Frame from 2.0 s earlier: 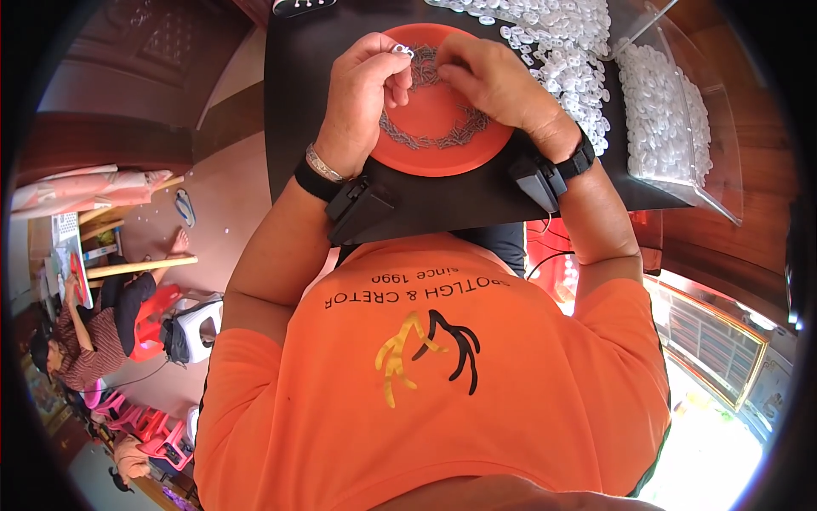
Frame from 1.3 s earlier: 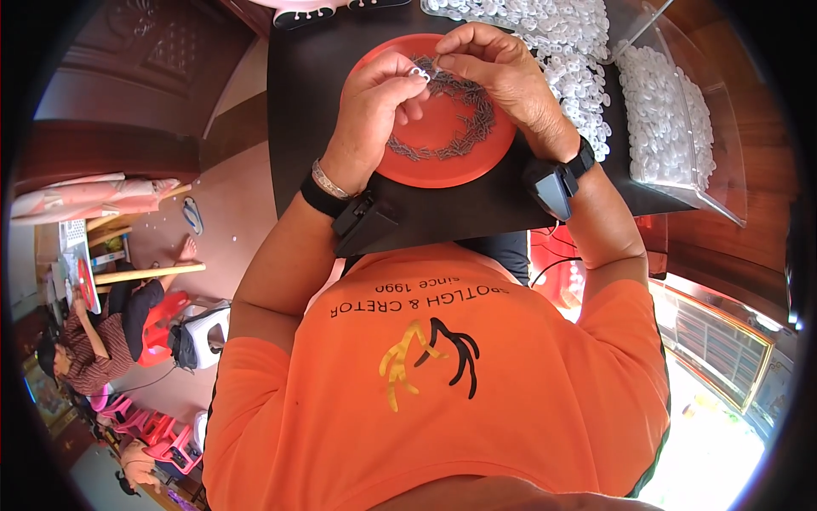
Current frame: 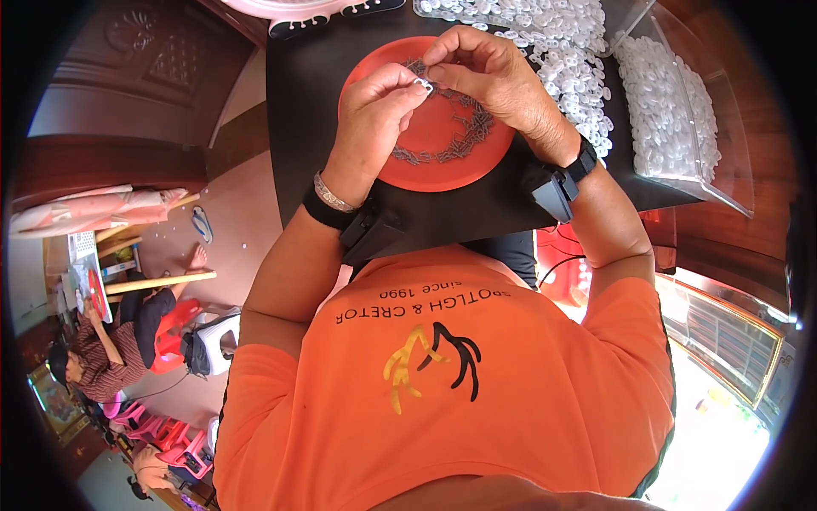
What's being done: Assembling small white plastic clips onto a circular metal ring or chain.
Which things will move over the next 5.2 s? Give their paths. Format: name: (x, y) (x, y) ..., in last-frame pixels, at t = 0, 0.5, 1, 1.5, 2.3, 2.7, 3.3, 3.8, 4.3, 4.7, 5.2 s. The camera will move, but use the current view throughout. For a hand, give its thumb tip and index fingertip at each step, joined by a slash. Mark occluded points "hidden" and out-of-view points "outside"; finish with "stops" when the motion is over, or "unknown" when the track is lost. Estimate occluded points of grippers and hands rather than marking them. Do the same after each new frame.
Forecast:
white oval plastic cap: hidden hidden hidden hidden hidden hidden hidden (428, 59) (424, 65) (420, 68) (414, 72)
left hand: (422, 87)/(425, 98) (421, 89)/(422, 103) (418, 90)/(421, 103) (421, 85)/(422, 98) (416, 90)/(421, 102) (410, 87)/(413, 100) (412, 85)/(415, 99) (410, 78)/(423, 86) (403, 80)/(409, 93) stops
right hand: (433, 74)/(430, 67) (434, 76)/(428, 70) (431, 82)/(424, 74) (435, 74)/(433, 72) (428, 84)/(432, 77) (514, 18)/(514, 10) (500, 36)/(499, 29) (445, 54)/(435, 49) (438, 63)/(428, 57) (434, 69)/(426, 62) (418, 95)/(416, 73)

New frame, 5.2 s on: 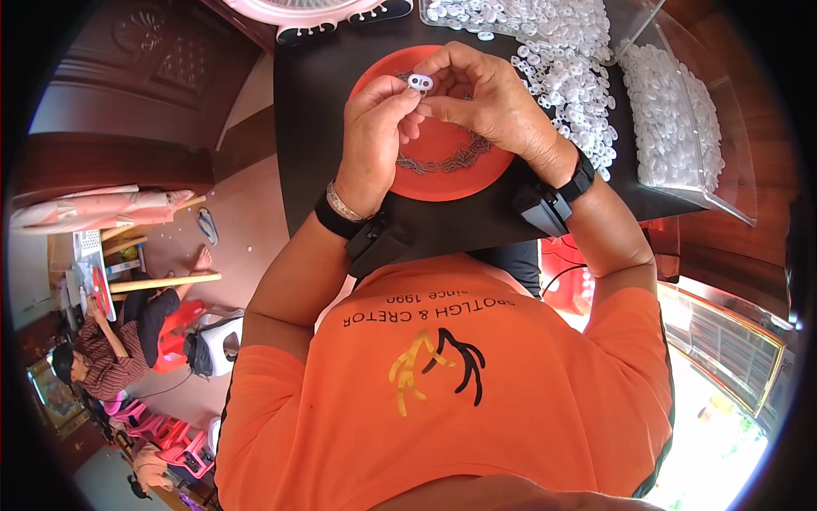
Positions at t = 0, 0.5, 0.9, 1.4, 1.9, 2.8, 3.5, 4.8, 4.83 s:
white plastic clip base: (417, 89) (425, 103) (429, 97) (432, 80) (563, 21) hidden hidden hidden hidden
white oval plastic cap: (420, 82) (425, 92) (429, 94) (432, 79) (563, 20) hidden hidden hidden hidden
white plastic clip base: hidden hidden hidden hidden hidden (438, 87) (418, 85) (404, 80) (404, 80)
left hand: (410, 89)/(420, 101) (413, 87)/(426, 101) (409, 86)/(426, 105) (406, 87)/(423, 100) (412, 89)/(427, 101) (418, 84)/(444, 105) (411, 82)/(422, 98) (401, 82)/(406, 92) (401, 82)/(406, 92)
right hand: (425, 104)/(422, 83) (418, 117)/(418, 88) (422, 111)/(423, 92) (446, 79)/(445, 63) (557, 18)/(557, 9) (452, 86)/(446, 82) (437, 95)/(437, 82) (465, 112)/(463, 105) (466, 112)/(463, 106)

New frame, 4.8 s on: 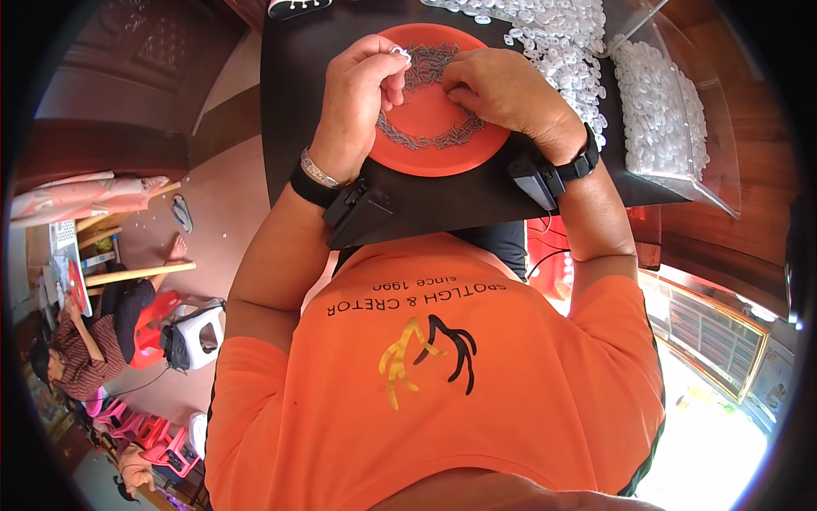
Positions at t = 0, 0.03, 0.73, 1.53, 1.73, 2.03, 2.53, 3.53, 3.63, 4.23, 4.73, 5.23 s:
white plastic clip base: (402, 54) (403, 54) (407, 57) (423, 63) (423, 64) (424, 67) (426, 62) (421, 60) (422, 59) (418, 59) (422, 65) (419, 65)
white oval plastic cap: hidden hidden hidden hidden hidden hidden hidden (472, 34) (463, 38) (438, 51) (434, 51) (423, 57)
left hand: (399, 55)/(404, 66) (399, 55)/(404, 65) (404, 58)/(411, 70) (421, 65)/(423, 83) (423, 66)/(422, 83) (426, 70)/(427, 87) (425, 65)/(427, 83) (415, 60)/(424, 77) stops
right hand: (459, 92)/(456, 85) (460, 91)/(456, 85) (451, 93)/(447, 82) (436, 45)/(433, 59) (432, 48)/(432, 63) (428, 55)/(431, 67) (463, 34)/(461, 36) (482, 35)/(467, 26) (474, 37)/(458, 28) (454, 50)/(436, 39) (454, 51)/(437, 39) (436, 70)/(428, 56)

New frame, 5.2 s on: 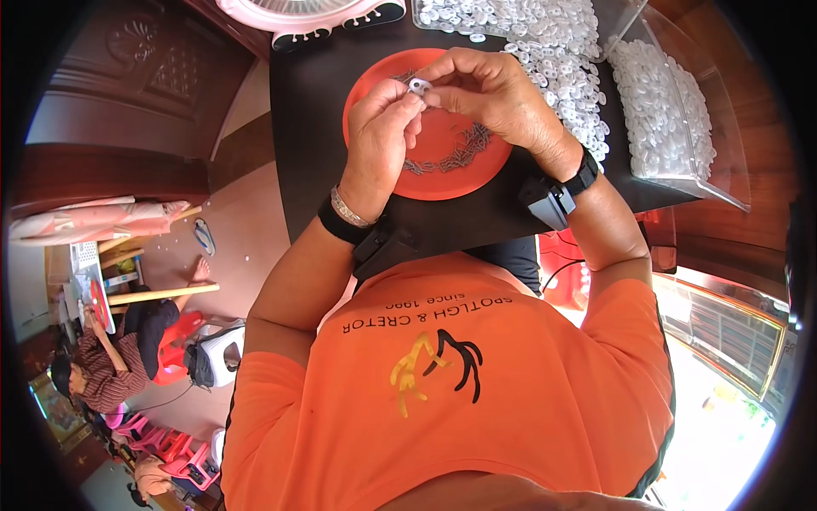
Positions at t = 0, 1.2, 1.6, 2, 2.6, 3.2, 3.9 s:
white oval plastic cap: (419, 86) (422, 102) (418, 91) (421, 97) hidden hidden hidden
left hand: (412, 92)/(422, 107) (399, 96)/(422, 105) (401, 89)/(420, 97) (403, 92)/(420, 103) (392, 84)/(414, 94) (410, 90)/(427, 102) (414, 91)/(438, 106)
right hand: (432, 97)/(423, 84) (417, 112)/(422, 101) (411, 108)/(417, 84) (417, 113)/(418, 90) (580, 17)/outside (505, 53)/(507, 49) (433, 85)/(426, 86)

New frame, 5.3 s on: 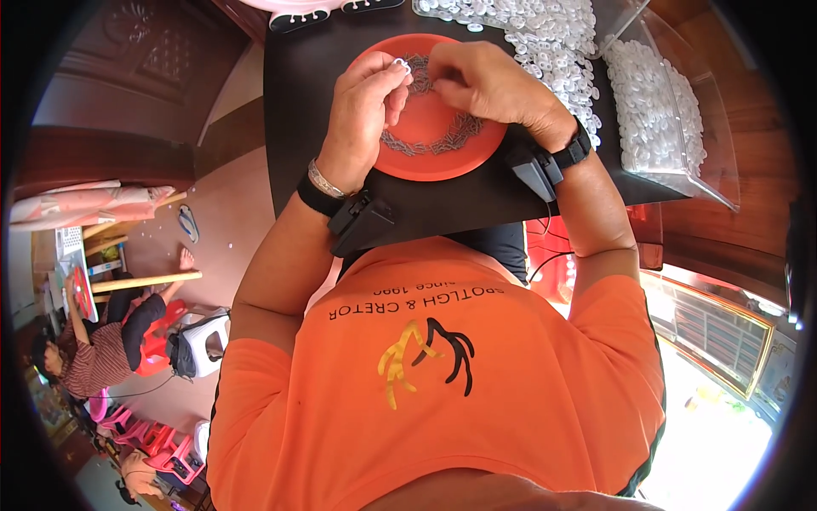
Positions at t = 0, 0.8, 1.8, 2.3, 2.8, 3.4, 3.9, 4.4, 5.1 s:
white plastic clip base: (402, 65) (415, 71) (418, 75) (416, 77) (413, 70) (411, 62) (413, 65) stops
left hand: (398, 67)/(411, 80) (413, 72)/(423, 88) (415, 74)/(421, 92) (414, 78)/(419, 94) (409, 73)/(415, 87) (410, 63)/(414, 83) (411, 66)/(416, 85) stops
right hand: (443, 89)/(441, 77) (421, 60)/(419, 70) (424, 58)/(424, 72) (420, 63)/(421, 76) (431, 46)/(429, 54) (545, 85)/(551, 73) (545, 84)/(551, 79) (545, 83)/(547, 74) (530, 62)/(527, 56)

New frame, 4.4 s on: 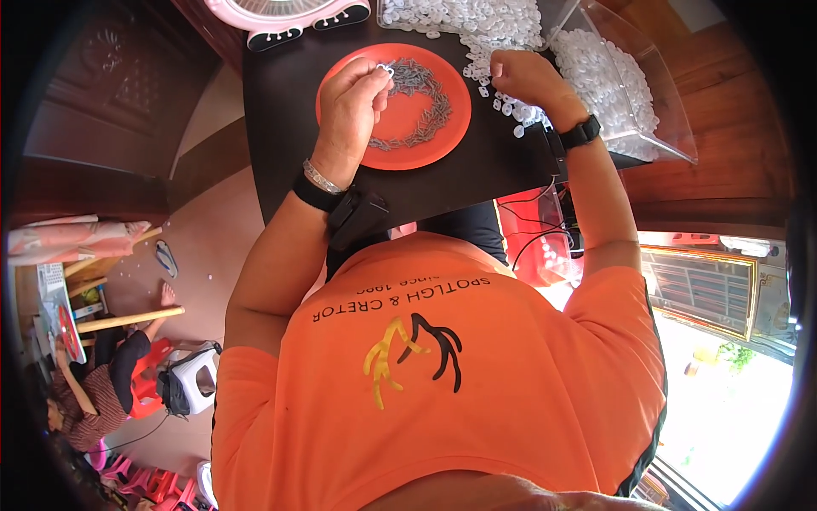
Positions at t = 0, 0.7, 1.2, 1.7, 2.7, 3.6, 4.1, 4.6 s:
white plastic clip base: (386, 70) (389, 70) (387, 71) (386, 73) (388, 78) (386, 78) (389, 85) (394, 85)
white oval plastic cap: hidden (479, 57) (407, 54) (397, 63) (394, 65) (389, 72) (389, 83) (394, 84)
right hand: (500, 79)/(501, 70) (484, 60)/(481, 56) (420, 50)/(409, 45) (410, 56)/(399, 56) (405, 62)/(398, 59) (393, 90)/(391, 71) (382, 101)/(383, 73) (385, 99)/(387, 76)

